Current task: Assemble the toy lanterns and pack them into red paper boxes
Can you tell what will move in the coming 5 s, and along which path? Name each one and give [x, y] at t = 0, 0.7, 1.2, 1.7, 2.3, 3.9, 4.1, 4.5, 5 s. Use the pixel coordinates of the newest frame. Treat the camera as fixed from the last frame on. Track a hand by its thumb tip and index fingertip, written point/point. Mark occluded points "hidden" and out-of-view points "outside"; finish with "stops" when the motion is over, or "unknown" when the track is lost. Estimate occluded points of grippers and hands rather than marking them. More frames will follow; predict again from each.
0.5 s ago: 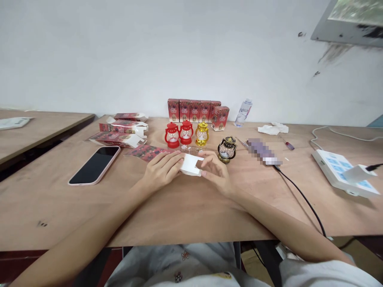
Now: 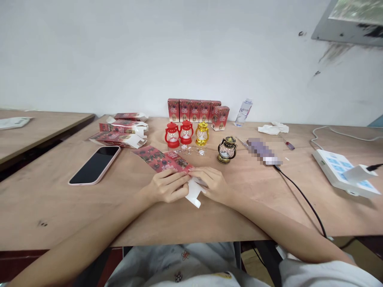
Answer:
red paper box: [174, 167] [175, 169] [186, 157] [188, 152] [186, 159] hidden [116, 127] stops
bronze toy lantern: [227, 150] [227, 150] [227, 150] [227, 150] [227, 150] [228, 146] [218, 153] [197, 171] [183, 156]
left hand: [186, 182]/[183, 187] [189, 176]/[192, 171] [172, 152]/[155, 133] [173, 151]/[169, 155] [177, 156]/[173, 154] unknown
right hand: [196, 181]/[188, 175] [198, 178]/[188, 173] [199, 166]/[199, 158] [204, 161]/[203, 152] [203, 160]/[200, 156] [220, 151]/[223, 139] [210, 155]/[219, 143] [196, 180]/[200, 167] [211, 155]/[210, 161]

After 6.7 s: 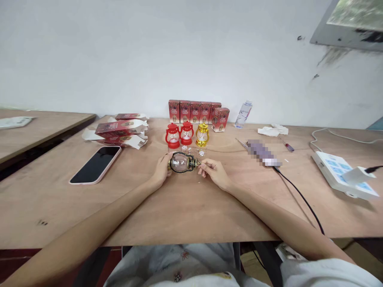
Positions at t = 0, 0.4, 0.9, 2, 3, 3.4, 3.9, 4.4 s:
bronze toy lantern: [181, 163] [178, 157] [176, 163] [174, 164] [179, 168] stops
thin wire lantern handle: [200, 166] [219, 150] [213, 151] stops
small white battery cover: hidden hidden [179, 164] [183, 166] [187, 171] stops
left hand: [176, 152]/[173, 160] [171, 151]/[168, 156] [185, 164]/[179, 153] [182, 164]/[183, 157] [185, 170]/[190, 162] [186, 169]/[191, 162] stops
right hand: [199, 163]/[199, 169] [226, 144]/[224, 147] [216, 153]/[216, 154] [197, 164]/[199, 168] [220, 147]/[217, 148] [191, 170]/[190, 171] stops

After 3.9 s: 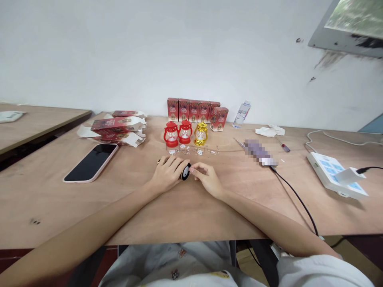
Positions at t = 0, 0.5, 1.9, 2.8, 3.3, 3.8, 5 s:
small white battery cover: [186, 171] [187, 171] [187, 173] [213, 150] stops
right hand: [189, 168]/[189, 172] [190, 169]/[189, 173] [186, 171]/[191, 174] [216, 147]/[218, 149] [187, 167]/[186, 167] [186, 169]/[185, 173] [188, 171]/[187, 172]

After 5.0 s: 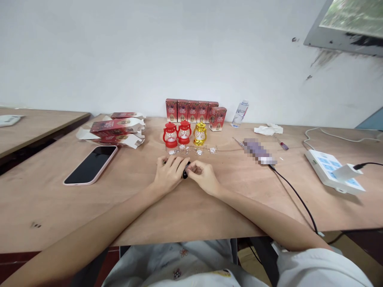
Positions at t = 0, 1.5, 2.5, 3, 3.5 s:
bronze toy lantern: [178, 168] [177, 165] [200, 139] [193, 118] [215, 128]
left hand: [185, 165]/[188, 159] [183, 165]/[185, 158] [210, 149]/[212, 150] [208, 129]/[207, 130] [223, 138]/[223, 142]
right hand: [187, 171]/[187, 172] [185, 169]/[186, 169] [209, 149]/[213, 155] [193, 160]/[195, 159] [221, 153]/[222, 155]

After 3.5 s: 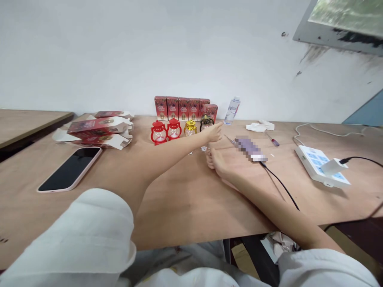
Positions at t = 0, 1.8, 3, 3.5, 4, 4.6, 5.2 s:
red paper box: [209, 112] [209, 112] [209, 112] [209, 112] [210, 116] [211, 133] [180, 164]
left hand: [214, 137]/[215, 140] [204, 210]/[206, 210] [207, 210]/[203, 213] unknown
right hand: [212, 151]/[213, 154] [201, 131]/[200, 134] unknown

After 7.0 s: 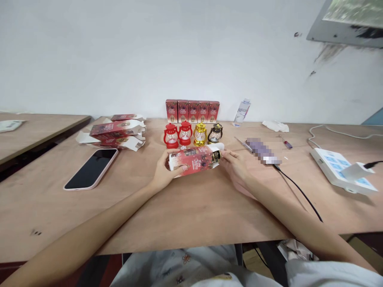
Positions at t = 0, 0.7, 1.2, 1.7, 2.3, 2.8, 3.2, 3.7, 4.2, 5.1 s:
red paper box: [192, 160] [192, 161] [191, 156] [201, 157] [204, 155] [201, 151] [196, 150] stops
bronze toy lantern: [215, 156] [235, 153] [232, 153] stops
left hand: [187, 166]/[179, 153] [189, 173]/[178, 149] [188, 173]/[169, 152] [196, 184]/[186, 158] [194, 181]/[193, 151] [199, 176]/[190, 149] [196, 175]/[185, 149] [200, 177]/[186, 150] [200, 179]/[185, 149] [196, 177]/[187, 150]

